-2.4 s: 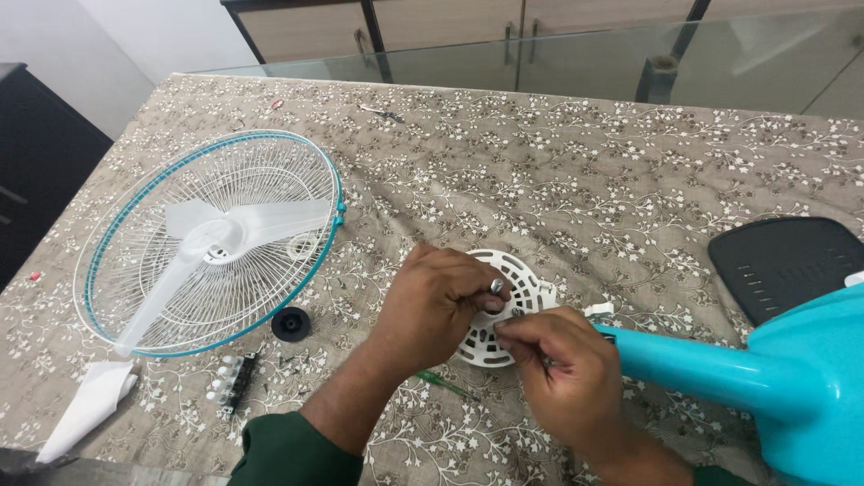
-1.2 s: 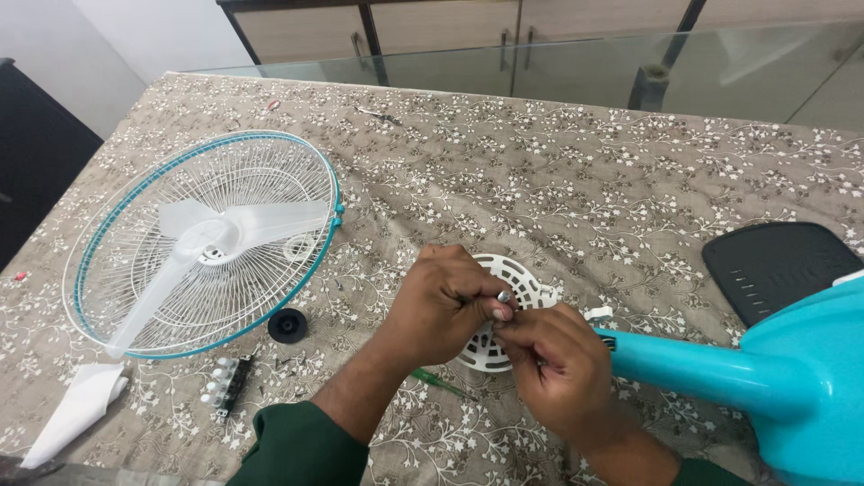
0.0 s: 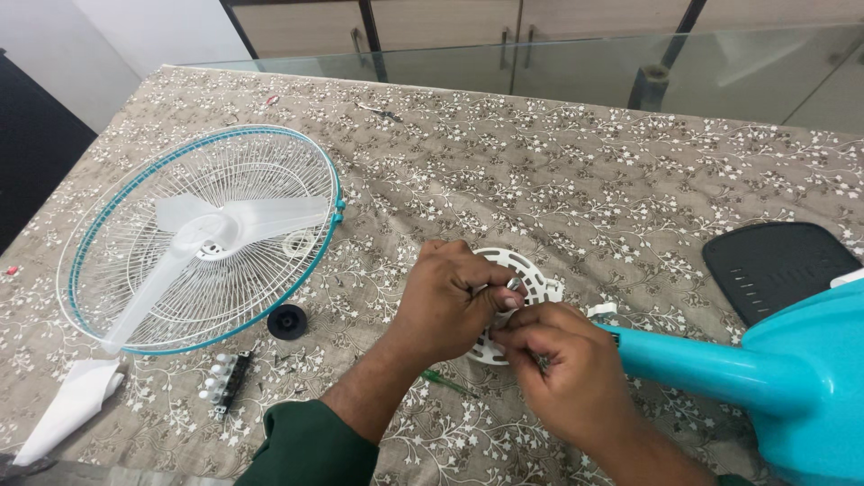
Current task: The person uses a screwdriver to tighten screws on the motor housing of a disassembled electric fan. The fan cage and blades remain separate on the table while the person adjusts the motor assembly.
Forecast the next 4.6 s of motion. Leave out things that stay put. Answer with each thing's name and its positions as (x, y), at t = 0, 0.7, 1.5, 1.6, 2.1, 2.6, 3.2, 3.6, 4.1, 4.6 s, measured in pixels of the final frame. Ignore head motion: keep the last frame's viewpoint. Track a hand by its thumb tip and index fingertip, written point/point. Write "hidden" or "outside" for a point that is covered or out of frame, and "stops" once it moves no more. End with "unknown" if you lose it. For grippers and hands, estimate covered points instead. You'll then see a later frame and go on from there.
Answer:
green-handled screwdriver: (443, 381) (443, 381) (443, 381) (443, 381) (449, 397) (453, 410) (567, 301) (551, 288) stops
left hand: (512, 295)/(510, 292) (516, 295)/(513, 291) (524, 287)/(521, 288) stops
right hand: (510, 347)/(504, 339) (505, 350)/(507, 342) (503, 372)/(522, 341) (504, 375)/(525, 348) (450, 408)/(441, 389) (465, 427)/(439, 393) (564, 304)/(622, 262) (550, 298)/(594, 260) (556, 296)/(597, 265) (550, 298)/(579, 269)

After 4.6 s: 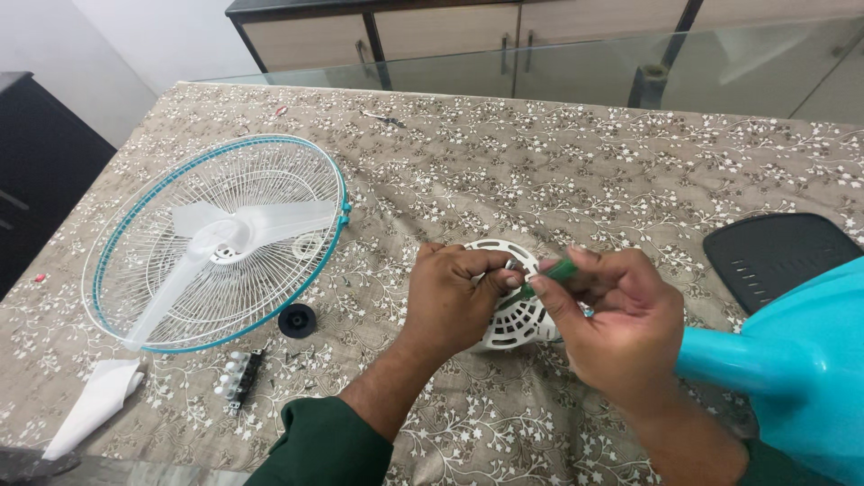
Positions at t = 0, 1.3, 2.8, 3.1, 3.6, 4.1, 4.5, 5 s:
green-handled screwdriver: (543, 279) (529, 283) (513, 298) (526, 279) (516, 284) (553, 289) (617, 281) (577, 268)
turquoise fan body with white motor: (694, 355) (688, 354) (681, 352) (681, 350) (673, 348) (697, 351) (745, 355) (713, 354)
left hand: (518, 274)/(514, 273) (519, 272)/(513, 273) (517, 269)/(515, 266) (516, 271)/(512, 268) (511, 268)/(507, 264) (516, 261)/(512, 260) (496, 283)/(482, 223) (481, 315)/(444, 232)
right hand: (543, 288)/(570, 259) (550, 282)/(557, 258) (525, 312)/(532, 285) (525, 294)/(536, 269) (517, 292)/(534, 271) (556, 291)/(600, 267) (630, 274)/(676, 250) (585, 273)/(624, 247)

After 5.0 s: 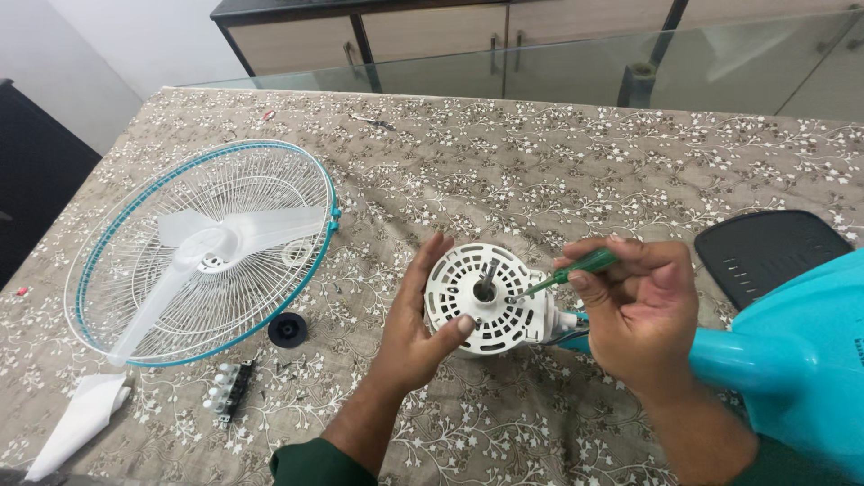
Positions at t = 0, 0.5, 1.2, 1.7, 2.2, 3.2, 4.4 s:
green-handled screwdriver: (567, 273) (557, 267) (547, 261) (553, 256) (542, 261) (542, 277) (541, 263)
turquoise fan body with white motor: (705, 355) (700, 352) (674, 351) stops
left hand: (472, 321)/(434, 236) (485, 337)/(443, 242) (507, 356)/(451, 244) (502, 350)/(450, 247) (492, 277)/(510, 263) (502, 286)/(508, 280) (504, 281)/(507, 273)
right hand: (576, 276)/(614, 250) (571, 275)/(596, 244) (536, 267)/(571, 237) (530, 268)/(573, 231) (531, 280)/(556, 228) (529, 288)/(559, 250) (530, 281)/(553, 234)

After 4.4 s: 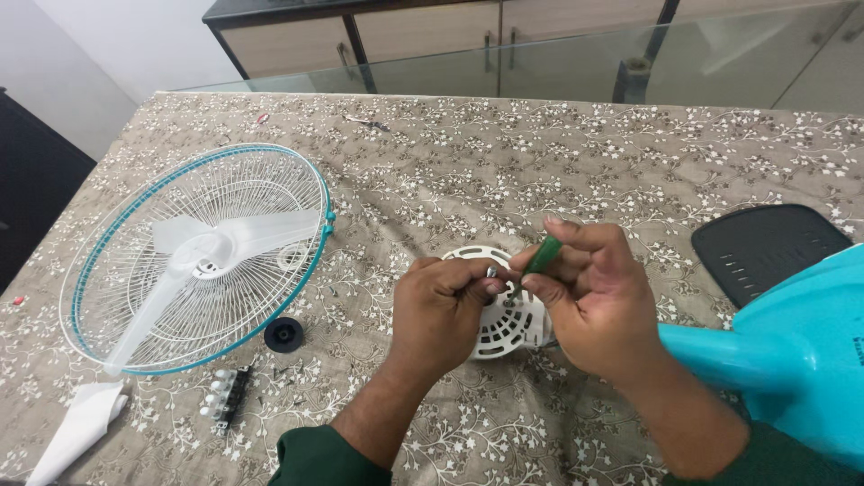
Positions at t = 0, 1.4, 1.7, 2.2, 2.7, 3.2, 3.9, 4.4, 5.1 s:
green-handled screwdriver: (539, 262) (541, 254) (541, 253) (540, 255) (543, 254) (572, 259) (594, 311) (597, 301) (573, 263)
turquoise fan body with white motor: (678, 351) (679, 349) (672, 345) (673, 345) (671, 349) (677, 360) (633, 348) (733, 306) (681, 255)
left hand: (501, 281)/(504, 273) (505, 280)/(503, 275) (505, 282)/(503, 274) (506, 281)/(504, 272) (509, 286)/(505, 278) (509, 290)/(496, 260) (507, 379)/(458, 278) (504, 332)/(447, 259) (468, 301)/(449, 245)
right hand: (528, 281)/(550, 233) (534, 278)/(561, 230) (525, 266)/(563, 228) (532, 275)/(556, 233) (520, 268)/(563, 231) (555, 254)/(614, 217) (613, 395)/(605, 296) (613, 316)/(588, 274) (592, 266)/(573, 243)

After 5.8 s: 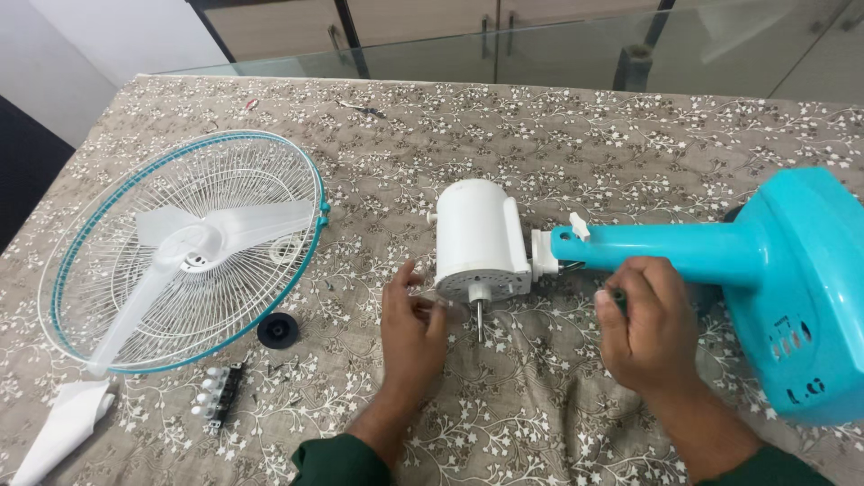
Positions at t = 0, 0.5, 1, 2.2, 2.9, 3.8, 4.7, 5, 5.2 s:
green-handled screwdriver: (617, 296) (653, 327) (657, 318) (582, 383) (594, 381) stops
turquoise fan body with white motor: (661, 250) (670, 254) (662, 240) (633, 238) stops
black switch block with white buttons: (217, 394) (217, 394) (217, 394) (217, 394) (217, 394) (217, 394) (187, 396) (226, 396) (228, 393)
left hand: (437, 302)/(413, 265) (483, 301)/(496, 314) (469, 304)/(484, 310) (550, 440)/(540, 408) (458, 415)/(449, 390) (279, 413)/(264, 399) (193, 412)/(175, 412) (239, 413)/(189, 393) (153, 383)/(149, 384)
right hand: (591, 294)/(608, 290) (690, 297)/(670, 310) (677, 295)/(659, 304) (582, 413)/(587, 394) (511, 420)/(516, 403) (368, 375)/(375, 357) (303, 447)/(297, 379) (301, 436)/(300, 376) (300, 433)/(304, 381)

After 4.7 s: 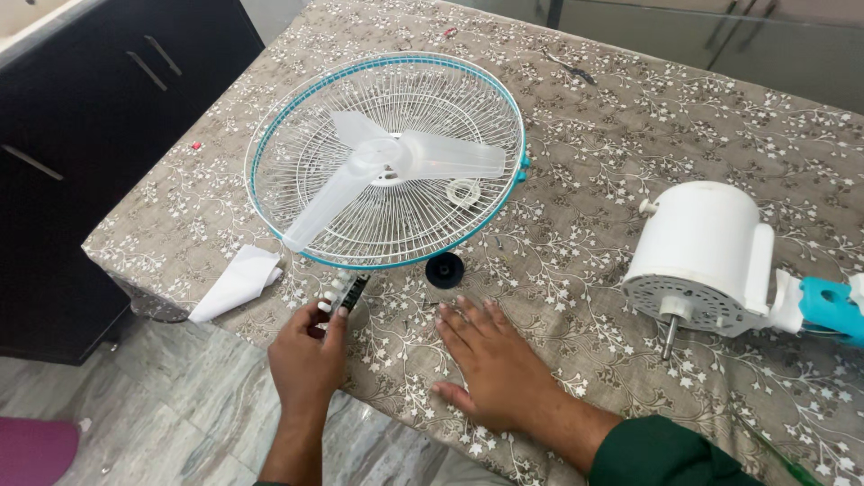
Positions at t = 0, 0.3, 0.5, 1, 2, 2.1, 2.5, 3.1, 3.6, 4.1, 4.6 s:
black switch block with white buttons: (344, 296) (380, 310) stops
round fan cage with blades: (385, 162) (385, 162) (385, 162) (372, 156) (360, 138) (370, 148) (400, 151) outside stops
left hand: (343, 312)/(326, 305) (383, 330)/(345, 294) (328, 273)/(310, 271) (311, 237)/(323, 242) (291, 223)/(301, 227) (304, 233)/(312, 236) (312, 224)/(323, 239) (576, 214)/(550, 181) outside (739, 384)/(753, 380) (700, 349)/(707, 348)
right hand: (436, 387)/(442, 320) (437, 376)/(446, 320) (438, 373)/(448, 325) (442, 368)/(453, 332) (461, 368)/(477, 366) (470, 383)/(489, 383) (575, 444)/(599, 439) outside outside outside outside

